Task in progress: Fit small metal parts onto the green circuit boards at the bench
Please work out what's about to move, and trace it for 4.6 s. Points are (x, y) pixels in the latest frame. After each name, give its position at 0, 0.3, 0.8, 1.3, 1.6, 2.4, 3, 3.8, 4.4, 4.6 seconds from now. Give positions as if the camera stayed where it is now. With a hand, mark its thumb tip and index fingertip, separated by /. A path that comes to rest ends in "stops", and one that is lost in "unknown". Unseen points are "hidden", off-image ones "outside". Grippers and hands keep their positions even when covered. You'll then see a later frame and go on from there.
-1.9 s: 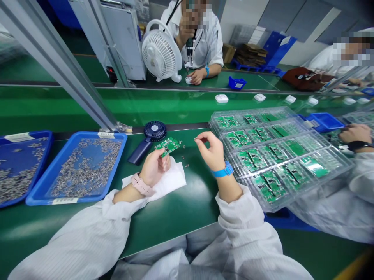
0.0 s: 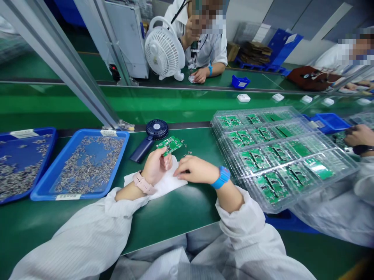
green circuit board: (169, 145) (155, 137) (159, 176) (162, 174) stops
small metal spring contact: hidden hidden hidden hidden (186, 150) (177, 160) (177, 162) stops
left hand: (168, 147)/(165, 164) (154, 144)/(150, 168) (162, 177)/(149, 196) (155, 209)/(142, 186) (163, 175)/(163, 167) (174, 164)/(175, 162) (175, 165)/(176, 164) (173, 167)/(175, 165) (175, 164)/(174, 168) (175, 164)/(174, 168)
right hand: (181, 173)/(176, 175) (181, 177)/(176, 179) (195, 151)/(192, 146) (191, 152)/(190, 153) (187, 151)/(185, 151) (180, 161)/(178, 161) (180, 162)/(178, 162) (179, 164)/(180, 163) stops

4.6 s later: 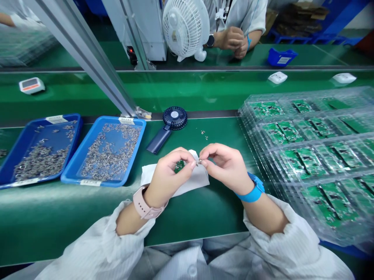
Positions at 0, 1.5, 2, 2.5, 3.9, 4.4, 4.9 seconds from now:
small metal spring contact: (199, 162) (194, 161) (194, 164) (195, 165) (187, 159) (191, 162) (194, 164)
left hand: (196, 162)/(194, 166) (192, 158)/(192, 161) (191, 160)/(193, 163) (192, 160)/(193, 163) (189, 155)/(190, 158) (190, 159)/(192, 163) (190, 164)/(195, 165)

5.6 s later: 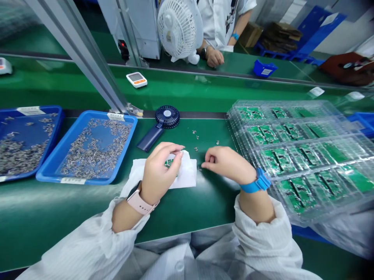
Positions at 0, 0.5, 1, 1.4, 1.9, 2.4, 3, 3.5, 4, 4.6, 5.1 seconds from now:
small metal spring contact: (200, 169) (193, 157) (190, 156) (190, 155) (190, 155) (189, 156) (188, 155) (189, 154) (185, 155) (184, 160) (180, 165)
left hand: (180, 153)/(184, 150) (190, 161)/(191, 160) (187, 159)/(190, 160) (186, 161)/(192, 161) (185, 160)/(189, 160) (185, 159)/(190, 158) (185, 158)/(190, 156) (185, 157)/(187, 159) (183, 156)/(185, 158) (187, 160)/(186, 162) (185, 163)/(184, 167)
right hand: (205, 163)/(207, 161) (199, 157)/(197, 159) (195, 158)/(192, 160) (195, 159)/(190, 160) (194, 157)/(192, 160) (194, 156)/(187, 155) (195, 155)/(189, 155) (196, 155)/(192, 155) (204, 148)/(200, 148) (190, 160)/(185, 160) (192, 163)/(183, 163)

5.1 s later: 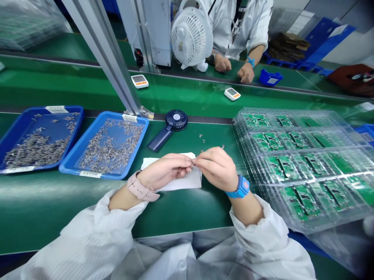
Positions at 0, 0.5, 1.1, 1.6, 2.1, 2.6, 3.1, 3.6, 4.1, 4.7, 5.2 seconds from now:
green circuit board: (185, 165) (185, 165) (185, 165) (185, 165) (185, 165) (167, 167) (160, 168) (160, 170) (159, 171) stops
small metal spring contact: (193, 163) (194, 166) (195, 156) (194, 158) (194, 159) (183, 173) (183, 172) (184, 173) stops
left hand: (194, 164)/(192, 168) (195, 168)/(194, 172) (191, 158)/(195, 162) (191, 158)/(194, 161) (186, 162)/(188, 160) (171, 173)/(173, 165) (172, 172)/(171, 165) (175, 171)/(170, 165) stops
right hand: (199, 164)/(192, 163) (198, 167)/(191, 167) (198, 159)/(195, 161) (198, 158)/(196, 160) (196, 162)/(194, 163) (186, 174)/(183, 176) (186, 173)/(185, 175) (186, 175)/(185, 176) (186, 174)/(183, 177) stops

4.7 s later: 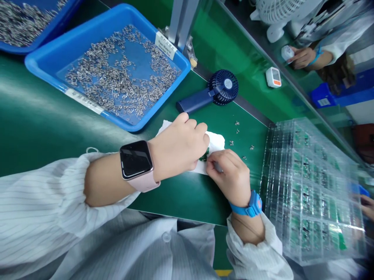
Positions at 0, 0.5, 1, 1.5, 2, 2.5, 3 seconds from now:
left hand: (200, 153)/(196, 143) (200, 153)/(195, 144) (203, 155)/(198, 144) (201, 154)/(196, 143) (205, 154)/(197, 143) (201, 154)/(198, 142) (197, 159)/(208, 140)
right hand: (211, 160)/(207, 165) (210, 161)/(206, 164) (216, 160)/(211, 162) (213, 160)/(209, 163) (214, 159)/(209, 160) (208, 160)/(205, 160) (221, 164)/(220, 168)

